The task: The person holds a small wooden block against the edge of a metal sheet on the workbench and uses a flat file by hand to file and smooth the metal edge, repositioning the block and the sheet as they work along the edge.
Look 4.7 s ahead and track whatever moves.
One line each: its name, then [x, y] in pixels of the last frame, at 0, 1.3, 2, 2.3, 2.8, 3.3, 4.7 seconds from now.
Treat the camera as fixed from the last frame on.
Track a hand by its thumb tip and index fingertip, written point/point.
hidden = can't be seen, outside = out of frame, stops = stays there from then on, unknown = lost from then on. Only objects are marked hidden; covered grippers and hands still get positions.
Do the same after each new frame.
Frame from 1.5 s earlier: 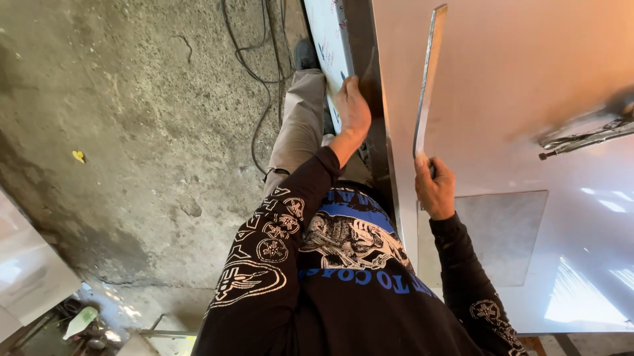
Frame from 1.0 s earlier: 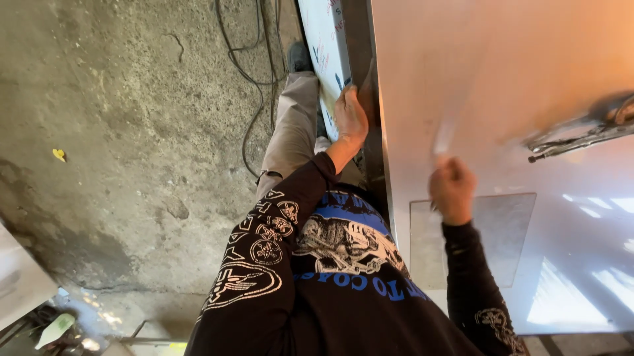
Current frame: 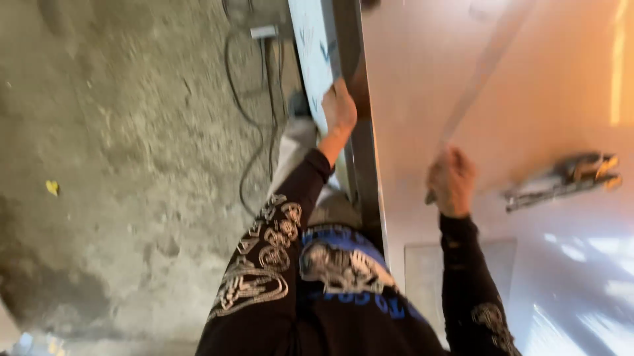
flat metal file: [472, 94] [488, 97] [547, 80] [415, 49] [408, 46] [402, 87] [398, 172]
small dark brown block: [359, 91] [365, 102] [362, 67] [357, 41] [359, 41] [343, 79] [367, 145]
left hand: [339, 77]/[347, 91] [346, 86]/[355, 93] [341, 58]/[348, 68] [336, 38]/[344, 49] [336, 32]/[344, 48] [326, 76]/[334, 87] [351, 132]/[356, 146]
right hand: [449, 146]/[444, 161] [461, 148]/[459, 164] [455, 117]/[450, 125] [420, 110]/[424, 131] [414, 105]/[424, 123] [410, 145]/[425, 154] [408, 211]/[424, 222]

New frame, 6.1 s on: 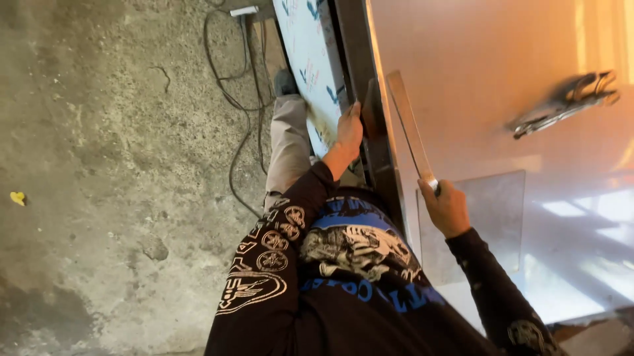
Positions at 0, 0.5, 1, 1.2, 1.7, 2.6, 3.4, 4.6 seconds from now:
flat metal file: [416, 143] [422, 101] [404, 81] [473, 20] outside outside outside outside
small dark brown block: [371, 114] [374, 99] [368, 79] [363, 50] [358, 15] outside outside outside
left hand: [357, 99]/[361, 98] [358, 84]/[361, 85] [353, 63]/[362, 71] [345, 35]/[355, 44] outside/[347, 8] outside outside outside
right hand: [423, 183]/[440, 195] [421, 143]/[437, 154] [409, 121]/[424, 131] [423, 96]/[437, 113] outside/[512, 28] [395, 20]/[413, 39] [430, 28]/[432, 47] [428, 27]/[429, 44]

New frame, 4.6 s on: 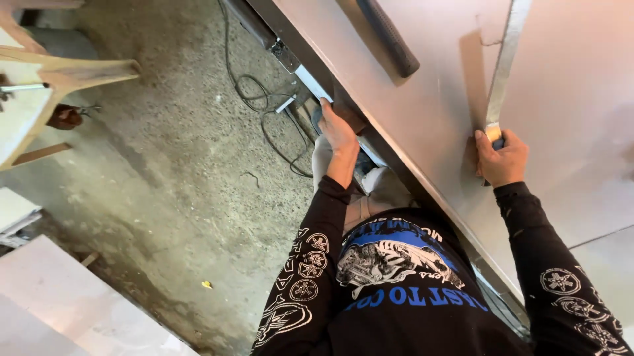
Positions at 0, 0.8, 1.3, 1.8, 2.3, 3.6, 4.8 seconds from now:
flat metal file: [502, 79] [424, 90] [568, 40] [575, 17] [544, 54] [448, 83] [445, 159]
small dark brown block: [350, 111] [351, 98] [356, 91] [350, 83] [359, 91] [380, 99] [398, 134]
left hand: [318, 98]/[337, 98] [323, 99]/[334, 99] [329, 90]/[349, 102] [326, 85]/[342, 92] [341, 96]/[341, 89] [364, 101]/[356, 88] [379, 133]/[383, 123]
right hand: [477, 132]/[484, 143] [441, 152]/[446, 156] [482, 101]/[475, 107] [484, 85]/[478, 93] [459, 135]/[469, 143] [460, 159]/[486, 163] [473, 201]/[491, 203]

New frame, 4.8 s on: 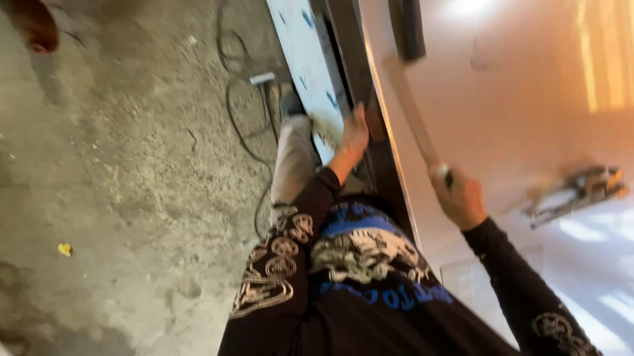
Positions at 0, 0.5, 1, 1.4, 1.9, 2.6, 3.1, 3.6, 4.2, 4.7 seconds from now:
flat metal file: [421, 133] [438, 149] [416, 161] [414, 105] [383, 37] [385, 32] outside outside outside outside
small dark brown block: [373, 119] [377, 130] [379, 121] [361, 61] [340, 25] [327, 23] [332, 27] [333, 20] [344, 1] outside
large shiny metal sheet: [515, 158] [515, 158] [515, 158] [515, 158] [515, 158] [515, 158] [515, 158] [515, 158] [515, 158] [496, 2]
left hand: [360, 109]/[363, 106] [365, 118]/[366, 110] [364, 114]/[368, 111] [342, 53]/[350, 59] [320, 0]/[330, 5] [309, 1]/[312, 12] [310, 4]/[312, 16] outside/[323, 29] outside/[333, 6] outside
right hand: [431, 176]/[443, 183] [432, 194]/[446, 204] [427, 198]/[442, 209] [421, 157]/[428, 161] [405, 87]/[403, 104] [402, 80]/[398, 98] [459, 42]/[446, 59] [474, 4]/[463, 32] [415, 39]/[421, 59] [372, 77]/[388, 74]

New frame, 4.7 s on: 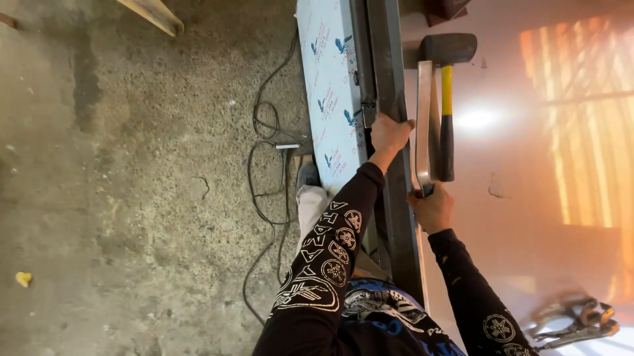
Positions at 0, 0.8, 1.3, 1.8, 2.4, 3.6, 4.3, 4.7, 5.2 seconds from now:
flat metal file: [423, 133] [430, 164] [470, 173] [500, 164] [550, 121] [474, 69] [531, 110] [445, 97] [425, 103]
small dark brown block: [390, 109] [375, 156] [368, 161] [367, 168] [371, 128] [369, 114] [360, 113] [364, 123] [368, 128]
rubber mallet with yellow and black handle: [447, 89] [447, 89] [447, 89] [447, 89] [447, 89] [485, 94] [461, 107] stops
left hand: [415, 122]/[384, 121] [363, 142]/[362, 142] [358, 147]/[356, 148] [355, 154]/[353, 154] [360, 112]/[367, 123] [356, 96]/[356, 102] [349, 97]/[345, 101] [353, 100]/[359, 109] [354, 110]/[359, 125]
right hand: [409, 194]/[423, 195] [427, 212]/[433, 226] [454, 217]/[453, 228] [480, 200]/[474, 213] [536, 144]/[509, 159] [466, 96]/[465, 113] [476, 138]/[464, 151] [451, 134]/[448, 149] [435, 153]/[444, 164]

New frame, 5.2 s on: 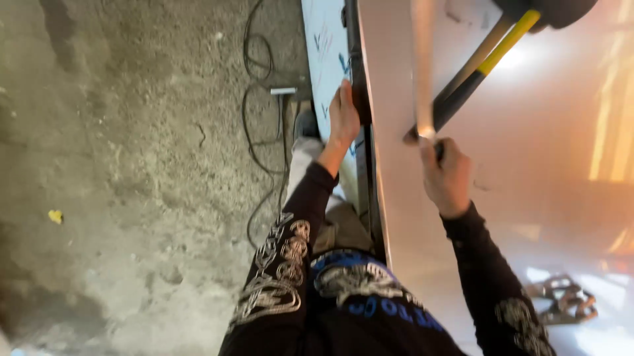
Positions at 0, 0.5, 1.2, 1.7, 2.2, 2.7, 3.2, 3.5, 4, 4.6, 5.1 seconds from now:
flat metal file: [424, 84] [441, 123] [387, 175] [397, 194] [414, 225] [402, 220] [410, 241] [406, 246] [400, 249] [401, 190] [423, 140]
small dark brown block: [362, 101] [367, 119] [366, 143] [369, 154] [373, 170] [373, 171] [375, 190] [377, 186] [377, 195] [373, 151] [382, 146]
left hand: [344, 80]/[353, 95] [351, 111]/[356, 102] [347, 129]/[351, 119] [350, 142]/[359, 137] [353, 165]/[361, 157] [354, 162]/[364, 155] [360, 178]/[365, 170] [359, 181]/[366, 170] [361, 183]/[367, 178] [357, 145]/[362, 136] [367, 131]/[375, 125]
right hand: [427, 148]/[436, 160] [438, 182]/[441, 186] [412, 222]/[427, 229] [411, 238]/[423, 243] [413, 257]/[426, 269] [407, 270]/[419, 281] [412, 279]/[425, 289] [412, 295]/[423, 303] [403, 293]/[417, 303] [402, 238]/[413, 248] [409, 185]/[424, 199]

